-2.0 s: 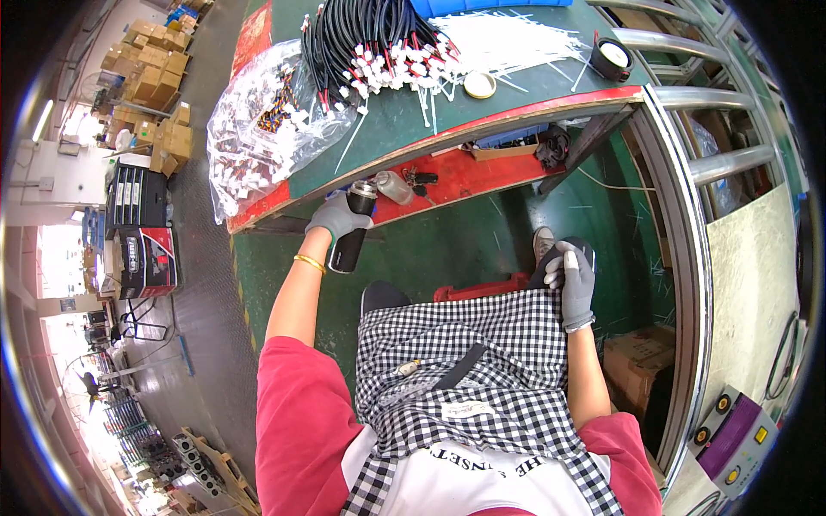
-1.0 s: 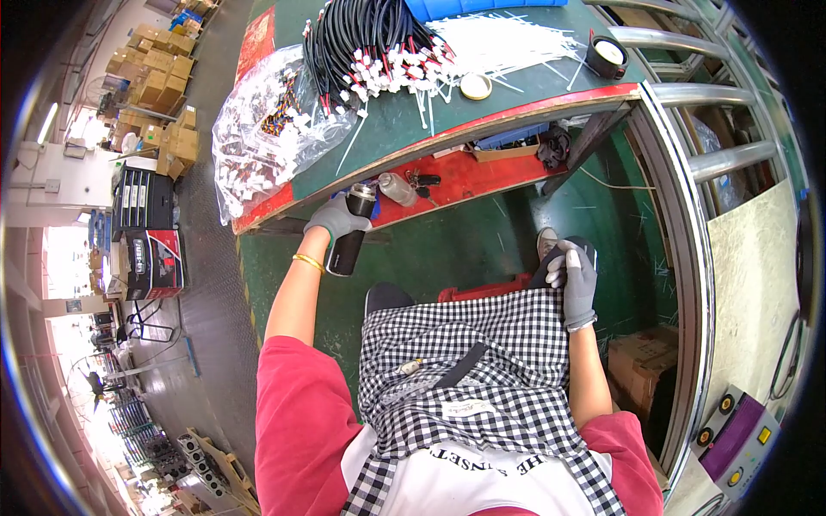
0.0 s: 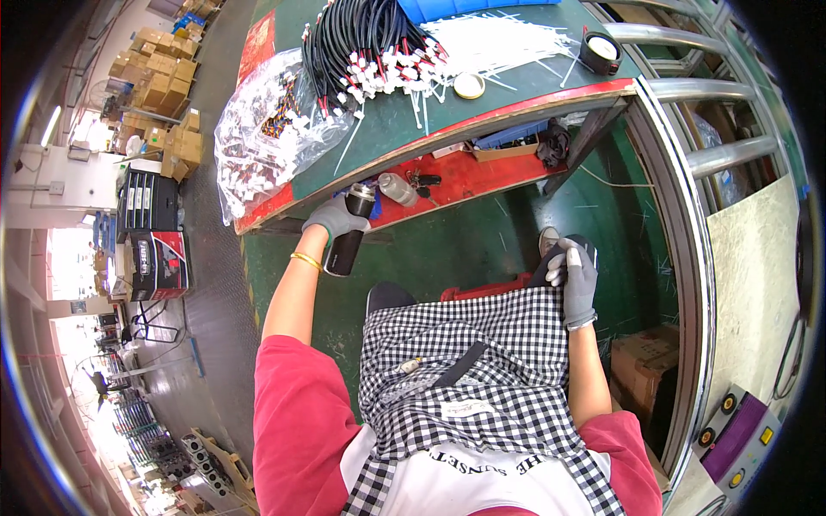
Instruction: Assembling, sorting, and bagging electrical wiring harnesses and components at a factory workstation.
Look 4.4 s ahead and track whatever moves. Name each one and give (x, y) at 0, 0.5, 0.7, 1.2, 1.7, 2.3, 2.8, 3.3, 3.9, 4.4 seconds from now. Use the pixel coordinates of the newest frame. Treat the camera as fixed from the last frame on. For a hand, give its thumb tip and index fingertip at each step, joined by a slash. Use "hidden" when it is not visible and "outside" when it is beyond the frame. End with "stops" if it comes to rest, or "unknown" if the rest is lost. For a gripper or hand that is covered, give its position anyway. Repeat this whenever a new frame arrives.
black thermos flask: (348, 232) (347, 232) (347, 232) (349, 231) (351, 231) (355, 230) (362, 227) (372, 224) (426, 259) (433, 271)
left hand: (365, 229)/(353, 207) (365, 231)/(352, 207) (364, 230)/(353, 206) (365, 230)/(355, 206) (367, 229)/(356, 206) (371, 226)/(359, 205) (378, 223)/(365, 200) (387, 220)/(370, 202) (446, 277)/(421, 244) (449, 291)/(425, 254)
right hand: (575, 250)/(559, 242) (575, 250)/(561, 242) (575, 249)/(561, 242) (574, 249)/(561, 242) (574, 249)/(561, 241) (574, 250)/(561, 242) (575, 250)/(562, 242) (575, 249)/(561, 241) (535, 120)/(544, 97) (592, 59)/(605, 43)

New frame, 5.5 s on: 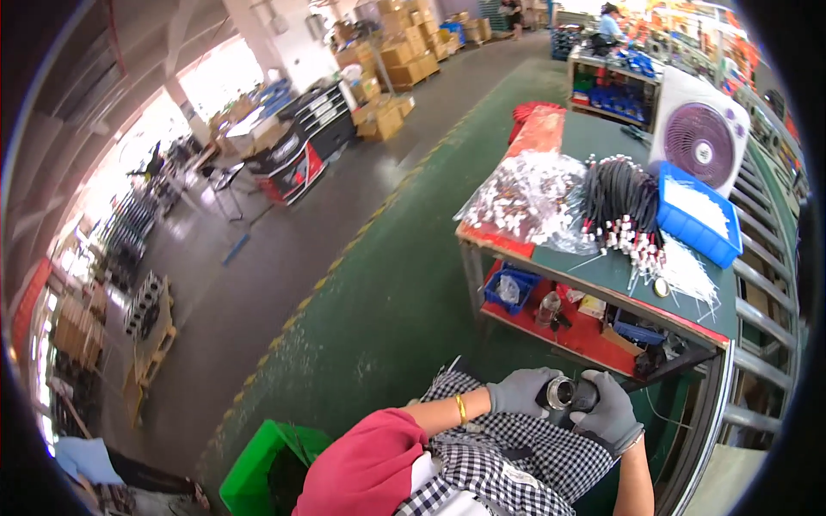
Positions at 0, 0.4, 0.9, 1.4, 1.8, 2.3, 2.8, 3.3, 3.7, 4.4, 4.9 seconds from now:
black thermos flask: (552, 393) (545, 403) (545, 397) (540, 423) (564, 386) (542, 382) (534, 376) (510, 301) (510, 291) hidden hidden
black thermos lid: (583, 395) (561, 402) (561, 391) (571, 416) (583, 381) (564, 378) (555, 372) (516, 293) hidden hidden hidden
left hand: (544, 413)/(559, 376) (540, 423)/(557, 388) (546, 416)/(555, 384) (531, 440)/(579, 413) (560, 409)/(574, 376) (540, 405)/(552, 367) (535, 394)/(542, 358) (518, 326)/(516, 300) (523, 303)/(518, 288) (520, 289)/(516, 281) (515, 294)/(513, 288)
right hand: (577, 419)/(589, 378) (567, 420)/(562, 387) (544, 412)/(568, 363) (568, 447)/(563, 406) (565, 380)/(595, 355) (560, 405)/(572, 367) (541, 393)/(563, 352) (589, 411)/(605, 399) (590, 410)/(602, 402) (588, 409)/(597, 403) (586, 410)/(595, 404)

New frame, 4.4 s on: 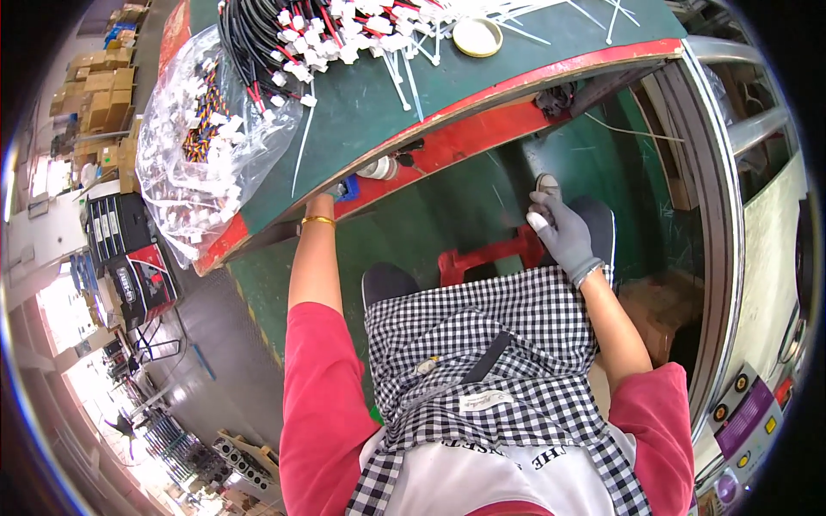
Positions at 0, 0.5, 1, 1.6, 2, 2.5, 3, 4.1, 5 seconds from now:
grey work glove with green cuff: hidden hidden hidden hidden hidden hidden hidden (323, 238) outside
left hand: (336, 157)/(326, 153) (339, 163)/(332, 159) (341, 163)/(335, 159) (398, 250)/(392, 238) (439, 227)/(455, 220) (420, 228)/(438, 225) (390, 244)/(405, 239) (282, 260)/(297, 248) (204, 57)/outside
right hand: (531, 219)/(536, 196) (529, 222)/(534, 200) (529, 221)/(533, 200) (531, 214)/(530, 197) (474, 225)/(446, 222) (445, 265)/(424, 252) (408, 270)/(389, 279) (438, 419)/(401, 384) (301, 6)/(331, 38)

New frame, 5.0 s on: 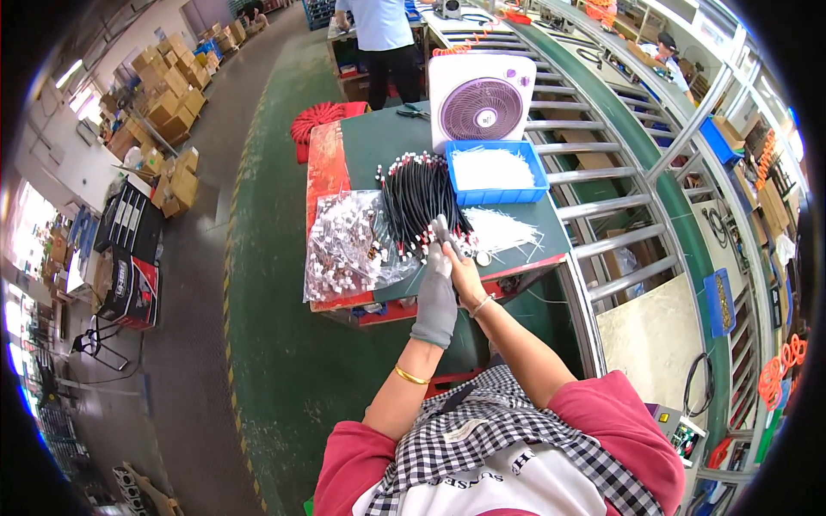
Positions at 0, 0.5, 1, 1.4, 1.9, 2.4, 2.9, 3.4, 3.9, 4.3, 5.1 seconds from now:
pale yellow bottle cap: (483, 258) (483, 258) (483, 258) (483, 258) (483, 258) (489, 266) (493, 261) (491, 263) (433, 302) (427, 298) (416, 292)
grey work glove with green cuff: (444, 235) (431, 224) (427, 226) (466, 169) (455, 148) (449, 182) (449, 182) (449, 182) hidden hidden hidden
grey work glove with green cuff: hidden hidden hidden (461, 274) (433, 185) (409, 224) stops
left hand: (440, 258)/(443, 240) (434, 260)/(434, 242) (424, 258)/(427, 241) (457, 266)/(459, 251) (425, 350)/(427, 340) (420, 337)/(414, 332) (424, 308)/(412, 304) (421, 316)/(397, 308) (424, 306)/(408, 300) (423, 306)/(410, 300) (421, 304)/(403, 292)
right hand: (443, 245)/(437, 255) (426, 242)/(425, 235) (420, 239)/(420, 248) (458, 185)/(477, 203) (462, 130)/(466, 139) (483, 278)/(504, 265) (490, 271)/(502, 261) (486, 270)/(500, 257) (431, 310)/(432, 299) (421, 298)/(424, 286) (417, 299)/(412, 288)

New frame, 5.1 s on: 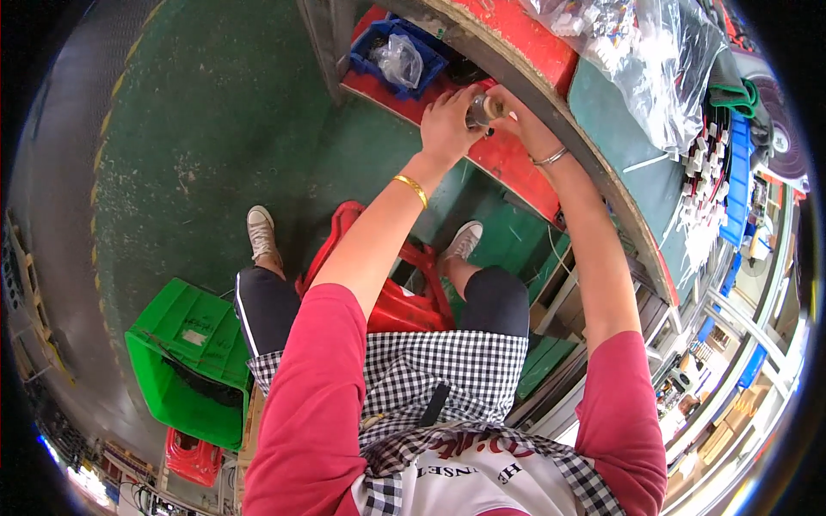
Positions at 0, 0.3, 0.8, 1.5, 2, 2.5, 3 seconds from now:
left hand: (483, 128)/(477, 86) (484, 127)/(477, 85) (445, 154)/(423, 109) (413, 206)/(395, 173) (394, 207)/(375, 177) stops
right hand: (490, 118)/(499, 97) (477, 115)/(500, 91) (542, 126)/(564, 116) (570, 110)/(593, 99) (544, 110)/(568, 89) (544, 114)/(563, 85) (596, 128)/(604, 125)

